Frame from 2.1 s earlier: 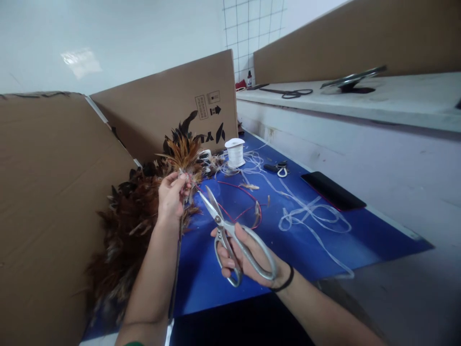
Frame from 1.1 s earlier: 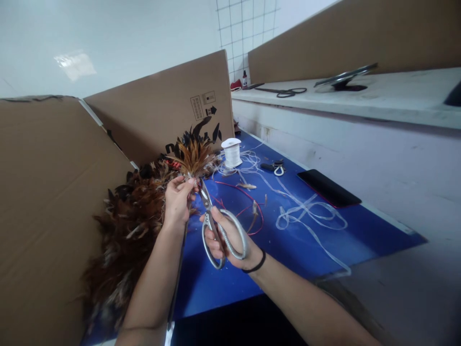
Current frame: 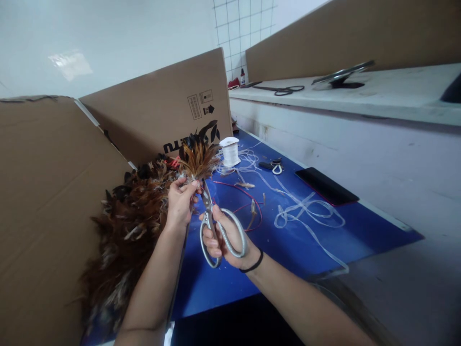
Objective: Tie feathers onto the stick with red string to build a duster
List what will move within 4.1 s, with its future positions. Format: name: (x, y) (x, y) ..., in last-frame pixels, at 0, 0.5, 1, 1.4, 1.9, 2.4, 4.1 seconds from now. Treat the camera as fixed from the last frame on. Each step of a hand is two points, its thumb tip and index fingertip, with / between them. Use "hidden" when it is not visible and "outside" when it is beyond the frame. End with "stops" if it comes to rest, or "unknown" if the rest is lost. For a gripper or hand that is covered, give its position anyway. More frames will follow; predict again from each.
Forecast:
large silver scissors: (215, 223) (215, 219) (242, 195) (247, 191) (245, 190) (255, 191) (255, 191)
stick with tied brown feathers: (192, 185) (192, 185) (188, 188) (187, 189) (184, 191) (202, 200) hidden
left hand: (199, 181)/(186, 180) (198, 180)/(185, 179) (189, 182)/(182, 180) (192, 182)/(182, 181) (192, 183)/(176, 183) (208, 195)/(192, 189) unknown
right hand: (215, 203)/(202, 218) (217, 201)/(202, 217) (240, 199)/(242, 191) (245, 196)/(250, 185) (243, 196)/(244, 190) (200, 189)/(203, 196) (165, 260)/(158, 267)

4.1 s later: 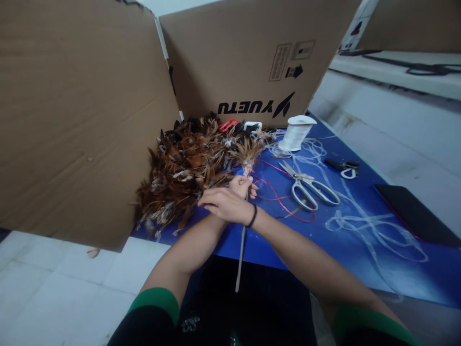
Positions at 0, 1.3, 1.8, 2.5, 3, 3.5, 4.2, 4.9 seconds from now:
stick with tied brown feathers: hidden hidden (249, 176) (252, 177) (256, 179) (255, 183) stops
small brown feather tuft: hidden (255, 185) (273, 173) (268, 169) hidden hidden hidden hidden
right hand: (206, 205)/(199, 208) (252, 181)/(245, 171) (276, 167)/(265, 165) (273, 168)/(262, 170) (277, 166)/(266, 164) (267, 173)/(258, 177) (268, 175)/(259, 170) (276, 163)/(274, 155)

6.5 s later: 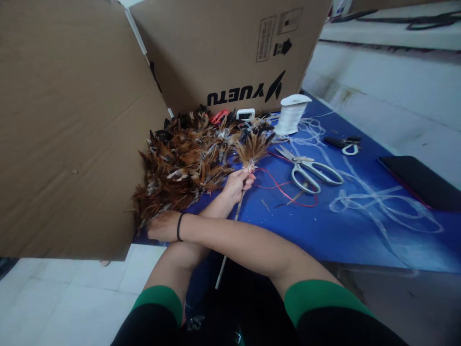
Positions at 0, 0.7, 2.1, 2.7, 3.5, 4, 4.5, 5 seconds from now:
small brown feather tuft: hidden (216, 174) (257, 162) hidden hidden hidden hidden hidden
right hand: (156, 234)/(158, 238) (216, 172)/(212, 172) (260, 163)/(251, 162) (259, 164)/(250, 164) (269, 151)/(262, 148) (296, 135)/(291, 130) (214, 184)/(209, 186) (177, 209)/(177, 214)

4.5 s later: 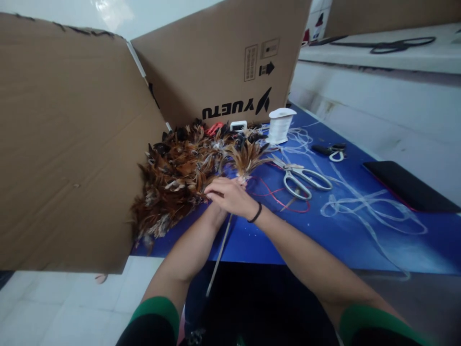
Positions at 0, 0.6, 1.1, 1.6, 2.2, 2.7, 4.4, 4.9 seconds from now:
small brown feather tuft: hidden hidden (168, 216) (225, 178) (246, 170) hidden hidden hidden
left hand: (234, 184)/(239, 187) (247, 181)/(243, 183) (246, 180)/(244, 183) (239, 176)/(236, 184) (249, 178)/(243, 181) (249, 181)/(248, 184) unknown
right hand: (209, 193)/(205, 195) (174, 219)/(175, 224) (175, 219)/(171, 221) (224, 182)/(223, 178) (246, 169)/(244, 170) (184, 218)/(184, 223) (207, 182)/(201, 183) (209, 192)/(208, 194)

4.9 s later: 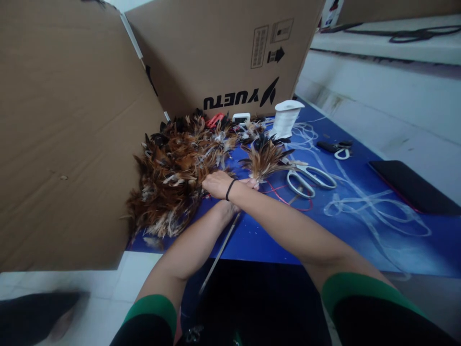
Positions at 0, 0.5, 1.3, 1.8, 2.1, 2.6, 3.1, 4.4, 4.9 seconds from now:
small brown feather tuft: (202, 180) (212, 183) (261, 163) (254, 173) hidden hidden hidden hidden hidden
small brown feather tuft: hidden hidden hidden hidden hidden hidden (215, 202) (215, 202) (206, 208)
right hand: (209, 187)/(207, 189) (213, 179)/(212, 178) (267, 155)/(257, 155) (255, 170)/(251, 174) (256, 173)/(252, 176) (254, 177)/(255, 178) (252, 179)/(254, 179) (221, 189)/(216, 194) (211, 208)/(211, 213)

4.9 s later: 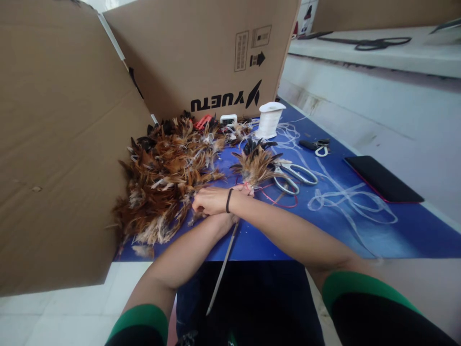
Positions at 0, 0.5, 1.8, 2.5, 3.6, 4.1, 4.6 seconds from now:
stick with tied brown feathers: hidden (237, 185) (224, 171) (221, 173) (222, 173) (223, 174) (225, 176)
small brown feather tuft: (197, 211) (225, 173) (263, 168) (243, 192) (252, 185) (261, 185) (253, 184)
right hand: (202, 211)/(202, 216) (227, 174)/(229, 174) (259, 162)/(256, 160) (241, 186)/(237, 191) (247, 175)/(235, 175) (248, 171)/(241, 170) (248, 172)/(240, 171)

